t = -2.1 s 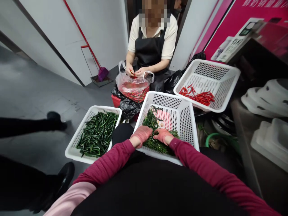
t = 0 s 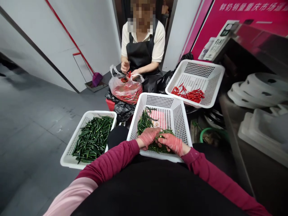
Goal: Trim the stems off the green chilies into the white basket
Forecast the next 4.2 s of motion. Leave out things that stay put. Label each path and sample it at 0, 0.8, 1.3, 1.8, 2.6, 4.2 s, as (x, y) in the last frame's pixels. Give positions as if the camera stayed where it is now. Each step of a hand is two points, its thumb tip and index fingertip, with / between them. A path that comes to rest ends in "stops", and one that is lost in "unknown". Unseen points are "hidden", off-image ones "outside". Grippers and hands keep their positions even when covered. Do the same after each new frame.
bunch of green chilies: (160, 137) (158, 131) (166, 131) (167, 133) (154, 140) (174, 141)
left hand: (162, 130)/(161, 138) (146, 137)/(144, 142) (148, 138)/(147, 140) unknown
right hand: (157, 139)/(158, 143) (153, 136)/(155, 134) (159, 132)/(161, 133) (164, 133)/(162, 132) (153, 141)/(153, 139) (170, 138)/(169, 136)

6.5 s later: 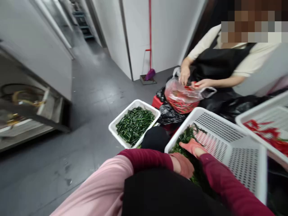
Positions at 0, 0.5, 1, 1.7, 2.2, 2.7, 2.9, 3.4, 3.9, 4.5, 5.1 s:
bunch of green chilies: hidden hidden (217, 157) (232, 170) (225, 162) (219, 155) (193, 150) (202, 152) (200, 161) (220, 148) (241, 154)
right hand: (180, 143)/(190, 139) (201, 153)/(203, 148) (218, 160)/(214, 155) (246, 173)/(241, 168) (230, 149)/(228, 148) (212, 145)/(214, 146) (193, 153)/(191, 149) (203, 155)/(201, 153) (197, 168)/(196, 166) (228, 150)/(222, 145) (231, 152)/(228, 149)

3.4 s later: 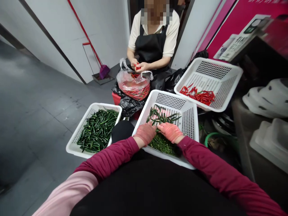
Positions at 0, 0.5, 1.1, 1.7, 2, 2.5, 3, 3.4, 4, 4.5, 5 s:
bunch of green chilies: (158, 128) (158, 136) (172, 118) (179, 116) (178, 129) (174, 133) (171, 134) (169, 135) (168, 132) (165, 136) (168, 145)
right hand: (159, 130)/(158, 129) (157, 143)/(157, 142) (175, 117)/(172, 115) (174, 118)/(173, 117) (178, 130)/(175, 127) (172, 138)/(171, 132) (170, 139)/(168, 133) (164, 138)/(164, 135) (166, 128)/(168, 128) (162, 135)/(159, 136) (165, 147)/(164, 145)

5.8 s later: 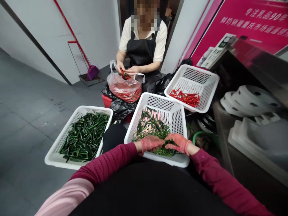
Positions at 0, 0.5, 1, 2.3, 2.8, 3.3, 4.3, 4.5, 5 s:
bunch of green chilies: (169, 143) (174, 133) (169, 132) hidden hidden hidden hidden hidden hidden
bunch of green chilies: hidden hidden hidden hidden hidden (165, 125) (160, 139) (159, 140) (156, 143)
left hand: (164, 143)/(160, 149) (152, 144)/(152, 142) (153, 144)/(150, 147) (146, 140)/(148, 140) (144, 150)/(150, 146) unknown
right hand: (167, 146)/(165, 142) (168, 133)/(169, 134) (166, 132)/(168, 133) (102, 113)/(105, 109) (165, 124)/(165, 123) (163, 129)/(163, 127) (156, 143)/(155, 138) (155, 144)/(153, 137) (154, 148)/(152, 143)

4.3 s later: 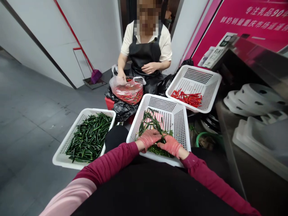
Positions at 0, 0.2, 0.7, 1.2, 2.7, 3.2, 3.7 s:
bunch of green chilies: (162, 140) (161, 140) (158, 143) (161, 142) (167, 139) (170, 137) (162, 118)
left hand: (161, 137)/(159, 140) (159, 139)/(157, 143) (157, 141)/(156, 141) (163, 136)/(160, 138) unknown
right hand: (158, 144)/(157, 138) (157, 145)/(155, 138) (156, 149)/(155, 143) (158, 148)/(158, 144) (171, 133)/(166, 135) (167, 126)/(166, 129) (159, 120)/(161, 120)

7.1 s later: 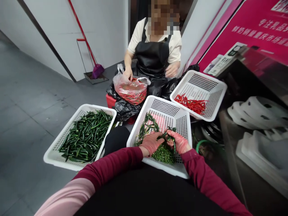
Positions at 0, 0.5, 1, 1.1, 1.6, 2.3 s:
bunch of green chilies: (168, 137) (178, 132) (167, 142) (169, 143) (170, 161) (162, 132)
left hand: (163, 139)/(162, 137) (158, 144)/(156, 146) (157, 145)/(158, 146) (161, 147)/(161, 148) (164, 153)/(159, 156) (158, 154)/(155, 159)
right hand: (167, 131)/(166, 133) (170, 133)/(170, 131) (163, 147)/(161, 144) (164, 148)/(164, 145) (164, 158)/(165, 159) (162, 137)/(161, 133)

